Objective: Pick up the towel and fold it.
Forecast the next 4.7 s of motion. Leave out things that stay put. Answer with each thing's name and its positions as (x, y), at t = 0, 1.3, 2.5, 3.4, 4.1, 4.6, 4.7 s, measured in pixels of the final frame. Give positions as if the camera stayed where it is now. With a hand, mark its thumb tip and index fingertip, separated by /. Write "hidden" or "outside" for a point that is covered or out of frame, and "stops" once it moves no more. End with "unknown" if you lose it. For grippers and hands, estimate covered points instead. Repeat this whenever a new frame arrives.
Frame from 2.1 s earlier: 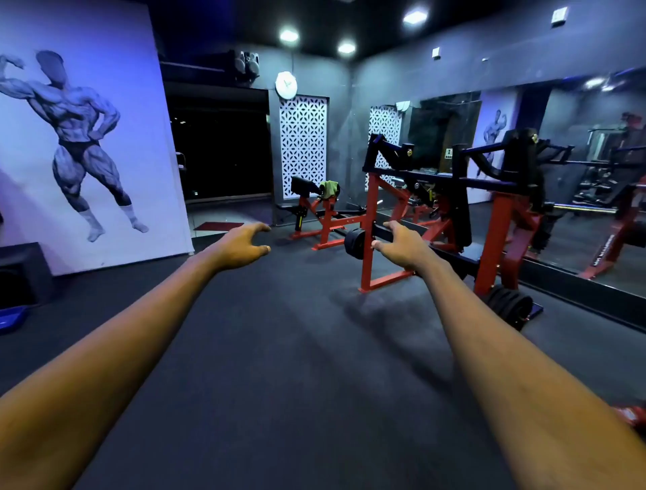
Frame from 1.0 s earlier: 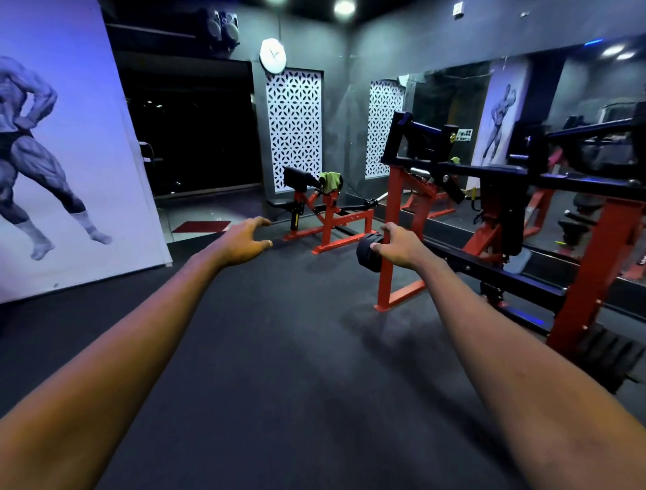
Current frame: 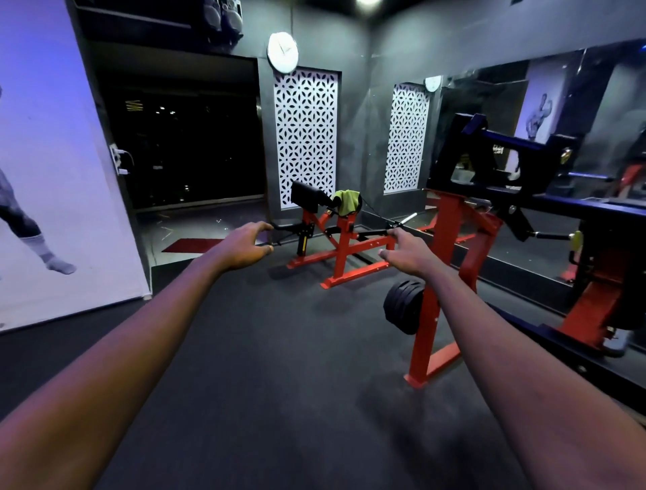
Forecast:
green towel with black trim: (347, 202) (347, 202) (347, 202) (346, 199) (347, 206) (343, 188) (338, 183)
left hand: (270, 249)/(271, 230) (306, 187)/(306, 181) (325, 177)/(326, 175) (336, 185)/(336, 184) (334, 184)/(335, 182) (329, 181)/(329, 180) (326, 180)/(325, 181)
right hand: (378, 250)/(386, 235) (344, 185)/(348, 180) (345, 175)/(348, 172) (355, 190)/(358, 192) (354, 197)/(356, 200) (340, 173)/(341, 176) (335, 168)/(336, 170)

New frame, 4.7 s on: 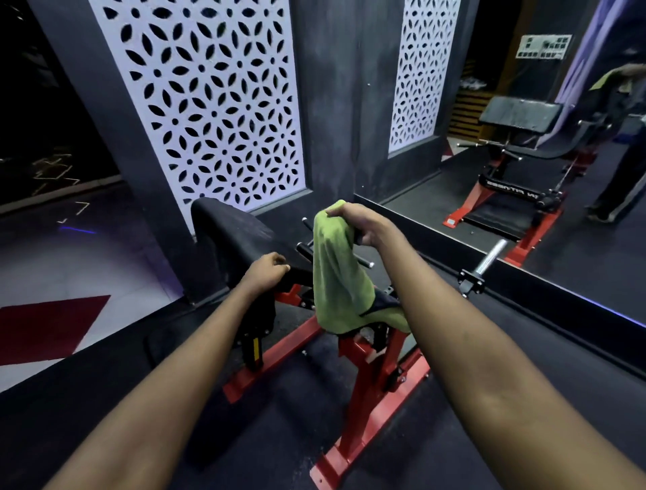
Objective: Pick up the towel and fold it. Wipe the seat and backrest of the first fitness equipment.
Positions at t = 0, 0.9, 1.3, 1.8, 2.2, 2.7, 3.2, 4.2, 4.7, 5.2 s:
green towel with black trim: (341, 278) (264, 246) (258, 258) (251, 256) (220, 250) (202, 242) (211, 245) (179, 257) (174, 273) (190, 280)
left hand: (287, 267)/(285, 266) (198, 255)/(193, 247) (156, 251)/(155, 238) (149, 243)/(141, 261) (165, 208)/(166, 223) (198, 206)/(186, 196) (155, 196)/(181, 199) (157, 225)/(163, 217) (122, 251)/(123, 245) (127, 294)/(131, 289)
right hand: (325, 218)/(327, 220) (314, 204)/(313, 201) (321, 203)/(313, 197) (314, 204)/(320, 204) (262, 189)/(272, 196) (209, 205)/(197, 198) (206, 212)/(215, 219) (180, 241)/(173, 218) (143, 255)/(161, 249) (168, 269)/(187, 256)

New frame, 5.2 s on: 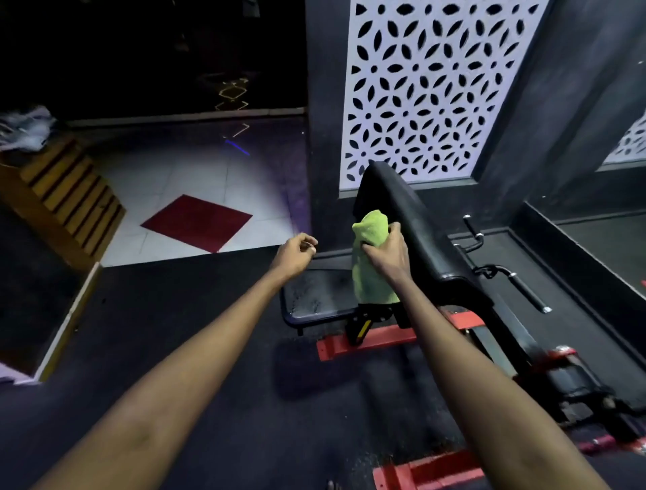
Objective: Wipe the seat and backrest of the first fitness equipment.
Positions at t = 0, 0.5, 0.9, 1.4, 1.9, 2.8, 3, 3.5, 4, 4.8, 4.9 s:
green towel with black trim: (370, 260) (344, 249) (331, 266) (309, 285) (304, 291) (290, 297) (298, 290) (293, 284) (305, 275) (327, 280) (317, 275)
left hand: (311, 251)/(315, 247) (285, 255)/(289, 251) (278, 269)/(281, 264) (283, 284)/(283, 276) (272, 286)/(280, 281) (266, 267)/(281, 278) (274, 275)/(281, 278) (276, 280)/(282, 277) (277, 273)/(283, 275) (292, 270)/(295, 273) (292, 269)/(295, 273)
right hand: (361, 244)/(383, 236) (334, 246)/(348, 233) (327, 265)/(335, 252) (300, 292)/(312, 289) (292, 299)/(304, 287) (280, 310)/(284, 292) (291, 291)/(299, 279) (285, 284)/(292, 273) (300, 282)/(303, 267) (316, 276)/(329, 270) (305, 274)/(315, 266)

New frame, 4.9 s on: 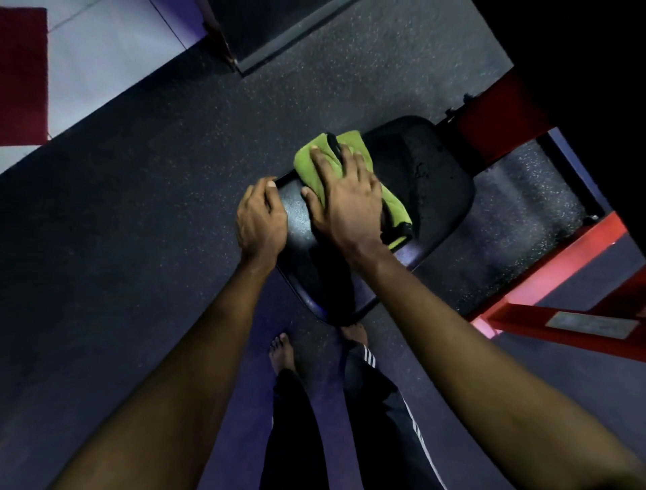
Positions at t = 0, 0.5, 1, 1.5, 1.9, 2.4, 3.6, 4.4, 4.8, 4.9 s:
green towel with black trim: (343, 179) (394, 210) (411, 210) (422, 179) (404, 145) (395, 137) (368, 136) (342, 143) (299, 171) (290, 176)
left hand: (268, 187)/(274, 183) (290, 178)/(289, 157) (313, 167)/(300, 171) (314, 167)/(301, 171) (312, 168)/(303, 165) (313, 168)/(303, 169) (292, 192)/(282, 174) (271, 209)/(268, 187) (222, 184)/(270, 198) (221, 181)/(271, 199)
right hand: (312, 188)/(323, 151) (369, 213)/(391, 177) (398, 203)/(420, 170) (400, 172)/(422, 146) (388, 146)/(404, 116) (382, 141)/(399, 117) (344, 141)/(352, 117) (323, 136)/(340, 110) (270, 185)/(285, 154) (266, 190)/(277, 157)

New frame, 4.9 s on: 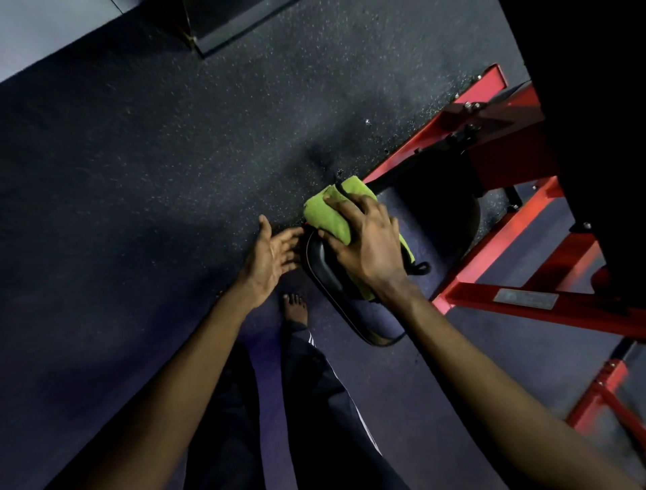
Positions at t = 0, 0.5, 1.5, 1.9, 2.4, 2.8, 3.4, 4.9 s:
green towel with black trim: (346, 217) (330, 247) (350, 294) (368, 314) (393, 348) (405, 343) (417, 338) (441, 303)
left hand: (260, 217)/(304, 229) (258, 196)/(307, 226) (319, 232)/(320, 212) (338, 240)/(324, 212) (382, 240)/(381, 209) (388, 237)/(382, 210) (416, 228)/(415, 204) (415, 227)/(415, 198)
right hand: (323, 232)/(330, 197) (313, 274)/(303, 237) (335, 322)/(326, 286) (346, 342)/(350, 303) (392, 337)/(423, 330) (421, 327)/(442, 322) (431, 320)/(449, 313) (457, 287)/(470, 281)

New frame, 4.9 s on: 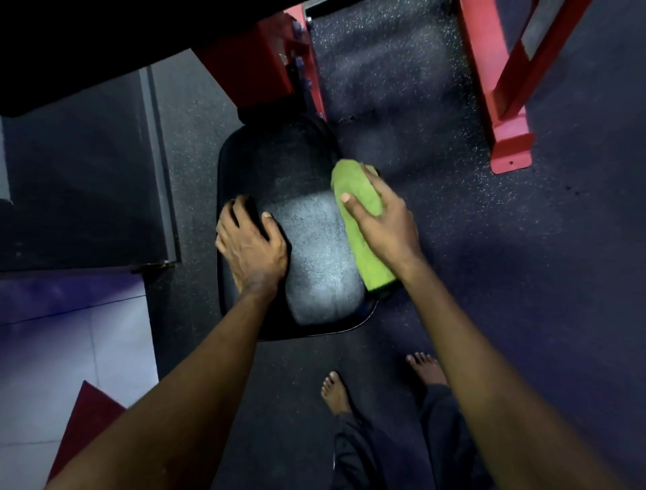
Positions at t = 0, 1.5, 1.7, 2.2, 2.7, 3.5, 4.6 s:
green towel with black trim: (362, 220) (272, 362) (261, 370) (263, 370) (211, 383) hidden outside
left hand: (265, 214)/(243, 200) (227, 282)/(230, 295) (228, 283)/(229, 298) (230, 281)/(236, 294) (86, 323)/(118, 287) unknown
right hand: (342, 200)/(361, 168) (258, 358)/(300, 341) (248, 367)/(276, 344) (263, 364)/(275, 335) (176, 356)/(197, 290) unknown

